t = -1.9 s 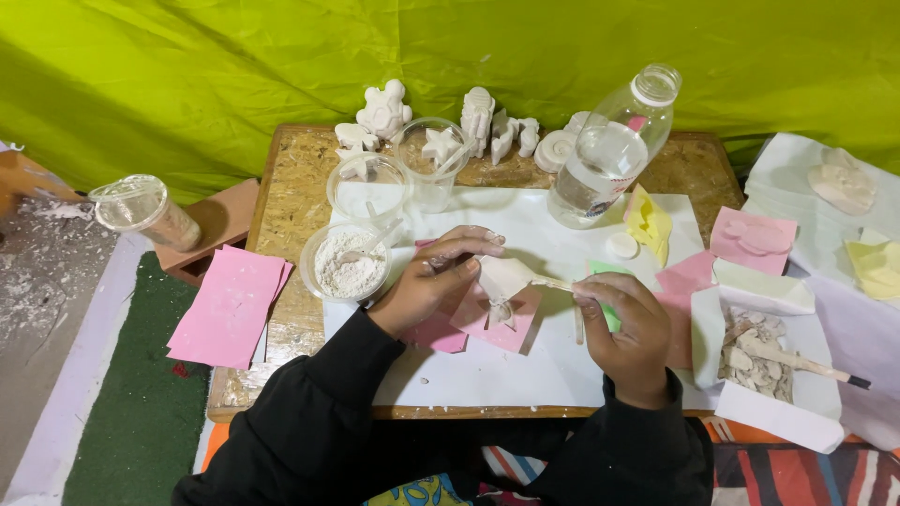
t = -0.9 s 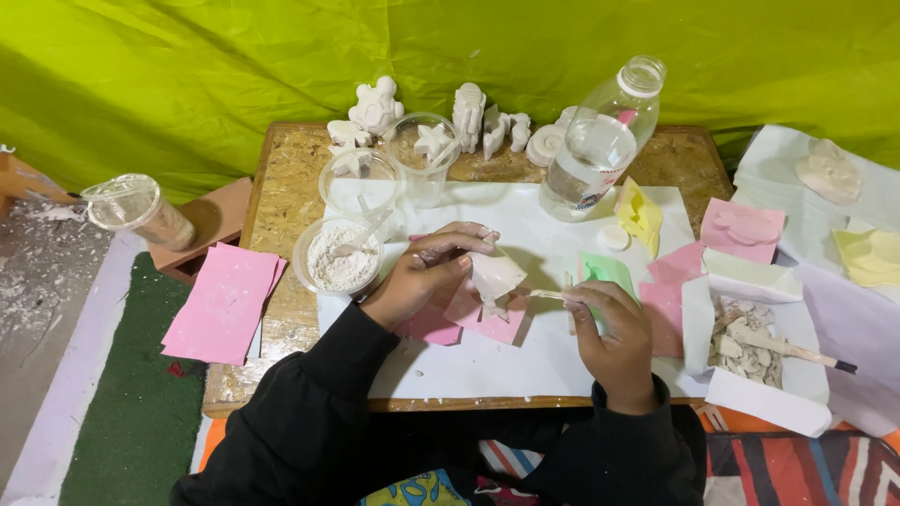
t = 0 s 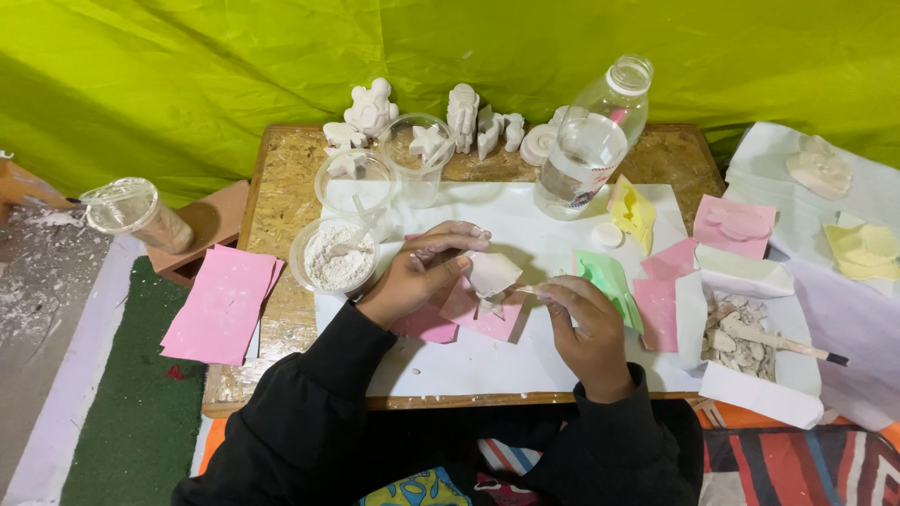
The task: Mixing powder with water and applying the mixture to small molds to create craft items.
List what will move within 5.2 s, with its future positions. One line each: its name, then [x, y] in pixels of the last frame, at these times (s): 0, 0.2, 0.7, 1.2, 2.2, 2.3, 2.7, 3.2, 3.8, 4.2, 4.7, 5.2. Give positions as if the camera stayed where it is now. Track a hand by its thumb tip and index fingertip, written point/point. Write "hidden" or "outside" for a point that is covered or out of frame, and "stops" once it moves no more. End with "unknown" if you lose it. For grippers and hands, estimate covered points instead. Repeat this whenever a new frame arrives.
small plaster-coated mixing cup: [492, 274] [489, 272] [485, 261] [476, 249] [474, 245] [476, 246] [482, 257] [480, 256] [454, 228] [463, 240] [454, 236] [469, 232]
plaster-coated wooden stirring stick: [529, 290] [535, 291] [529, 296] [524, 299] [536, 288] [536, 289] [532, 274] [527, 293] [520, 300] [546, 273] [490, 223] [509, 219]
left hand: [471, 265]/[487, 250] [466, 261]/[480, 244] [464, 255]/[475, 236] [452, 233]/[461, 215] [443, 228]/[455, 218] [444, 228]/[457, 219] [458, 237]/[470, 225] [457, 239]/[467, 223] [450, 264]/[445, 205] [472, 263]/[463, 212] [478, 256]/[464, 216] [477, 260]/[470, 217]
right hand: [549, 293]/[537, 293] [562, 292]/[551, 292] [558, 294]/[549, 294] [554, 296]/[545, 297] [583, 295]/[579, 294] [583, 294]/[579, 294] [559, 287]/[557, 287] [568, 294]/[559, 296] [559, 296]/[548, 297] [599, 281]/[592, 279] [517, 233]/[531, 194] [464, 260]/[494, 201]

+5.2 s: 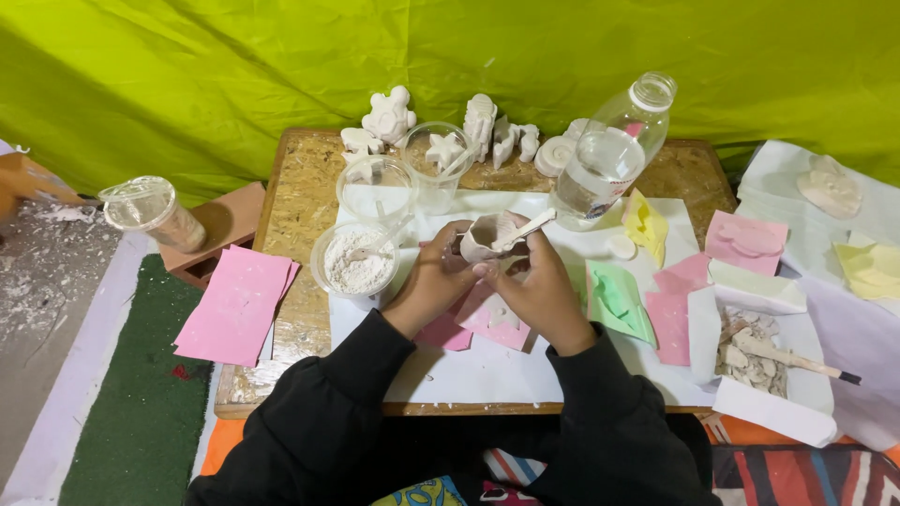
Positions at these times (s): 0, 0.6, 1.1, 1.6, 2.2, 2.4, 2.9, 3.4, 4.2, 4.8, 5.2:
small plaster-coated mixing cup: [487, 240] [533, 236] stops
plaster-coated wooden stirring stick: [526, 229] [548, 219] stops
pink paper sheet: [444, 330] [444, 330] [444, 330] [444, 330] [444, 330] [444, 330] [444, 330] [454, 280] [464, 282] [563, 309] [663, 324]
left hand: [493, 268]/[487, 226] [494, 270]/[479, 230] [473, 274]/[482, 262] [477, 287]/[489, 263] [475, 296]/[481, 279] [479, 294]/[485, 281] [477, 297]/[499, 301] [471, 304]/[485, 288] [434, 332]/[439, 322] [432, 361]/[432, 352] [303, 290]/[296, 279]
right hand: [481, 269]/[512, 211] [513, 252]/[545, 215] [564, 263]/[570, 258] [542, 291]/[541, 265] [548, 294]/[561, 254] [548, 296]/[556, 258] [549, 294]/[557, 255] [555, 288]/[555, 258] [541, 301]/[541, 268] [567, 298]/[556, 284] [587, 315]/[597, 312]

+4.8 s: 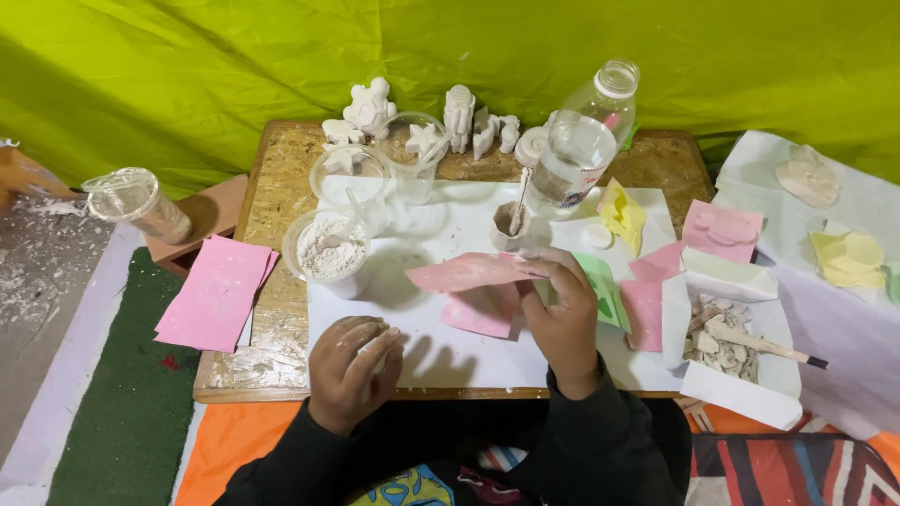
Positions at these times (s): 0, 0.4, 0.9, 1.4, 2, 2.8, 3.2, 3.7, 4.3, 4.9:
pink paper sheet: [475, 273] [521, 265] [521, 345] [558, 291] [533, 336] [545, 290] [523, 298] [485, 373] [518, 315] [478, 382]
left hand: [394, 342]/[393, 332] [272, 274]/[264, 263] [311, 285]/[310, 269] [309, 286]/[309, 269] [311, 279]/[301, 290] [313, 275]/[305, 285] [307, 283]/[307, 273] [307, 281]/[307, 269] [312, 277]/[305, 283] [309, 281]/[306, 276]
right hand: [531, 281]/[519, 266] [547, 296]/[556, 293] [554, 343]/[551, 325] [580, 322]/[592, 306] [564, 338]/[569, 326] [576, 307]/[575, 283] [555, 325]/[553, 303] [510, 399]/[498, 373] [550, 337]/[546, 318] [515, 386]/[504, 368]

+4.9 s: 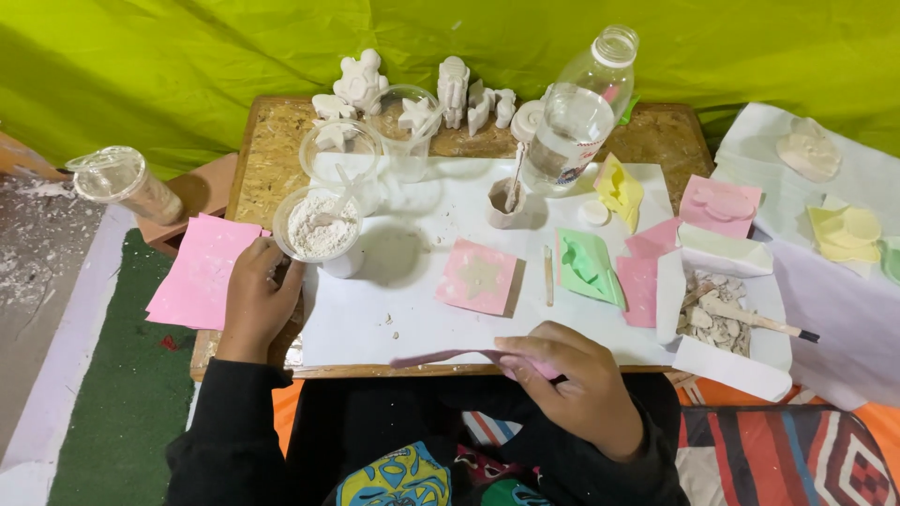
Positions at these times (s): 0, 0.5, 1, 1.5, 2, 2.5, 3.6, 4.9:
pink paper sheet: [471, 357] [516, 280] [517, 269] [507, 275] [509, 274] [537, 234] [502, 311] [503, 301]
left hand: [302, 259]/[299, 254] [301, 257]/[297, 260] [295, 256]/[292, 261] [292, 256]/[290, 263] [292, 255]/[294, 252] [292, 256]/[298, 244] [292, 254]/[295, 252] [291, 247]/[296, 225]
right hand: [508, 360]/[497, 343] [555, 298]/[554, 276] [538, 298]/[535, 277] [539, 274]/[532, 260] [535, 274]/[523, 261] [558, 259]/[564, 240] [536, 313]/[525, 299] [542, 295]/[531, 282]

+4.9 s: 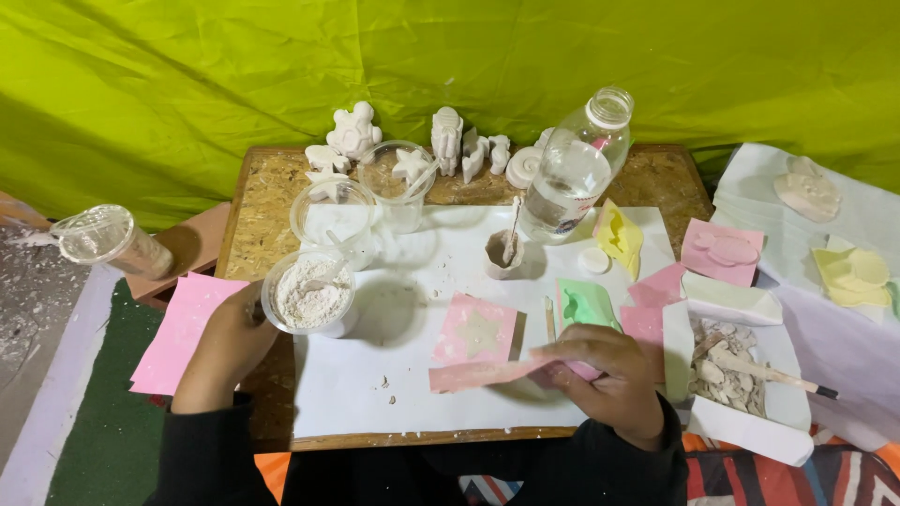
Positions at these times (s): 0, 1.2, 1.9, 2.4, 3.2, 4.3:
pink paper sheet: [506, 372] [513, 335] [514, 334] [506, 349] [490, 376] [502, 346]
plastic cup of white powder with spoon: [311, 292] [288, 286] [286, 269] [289, 270] [289, 270] [292, 262]
clear plastic cup with spoon: [337, 222] [337, 222] [337, 222] [340, 217] [262, 179] [253, 174]
left hand: [283, 310]/[290, 284] [339, 298]/[272, 256] [274, 319]/[238, 244] [313, 201]/[304, 212] [227, 173]/[226, 178] [323, 288]/[286, 232]
right hand: [548, 366]/[535, 351] [545, 343]/[538, 332] [545, 343]/[538, 332] [542, 353]/[531, 345] [528, 372]/[523, 353] [536, 353]/[528, 342]

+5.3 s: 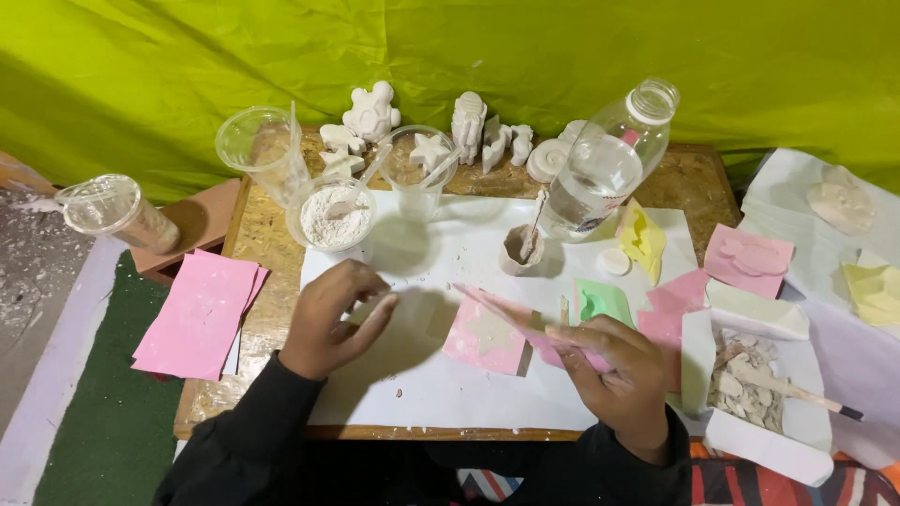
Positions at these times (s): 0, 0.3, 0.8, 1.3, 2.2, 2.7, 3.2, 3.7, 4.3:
pink paper sheet: [523, 325] [514, 364] [537, 315] [510, 341] [502, 418] [523, 332] [494, 389] [499, 382] [488, 413]
left hand: [393, 297]/[383, 296] [465, 276]/[467, 277] [472, 284]/[467, 290] [472, 285]/[464, 294] stops
right hand: [561, 343]/[556, 330] [555, 370]/[548, 354] [564, 347]/[562, 326] [542, 351]/[548, 335] [563, 410]/[549, 395] [554, 335]/[563, 327] [539, 408]/[532, 389] [541, 375]/[541, 363] [540, 415]/[530, 409]

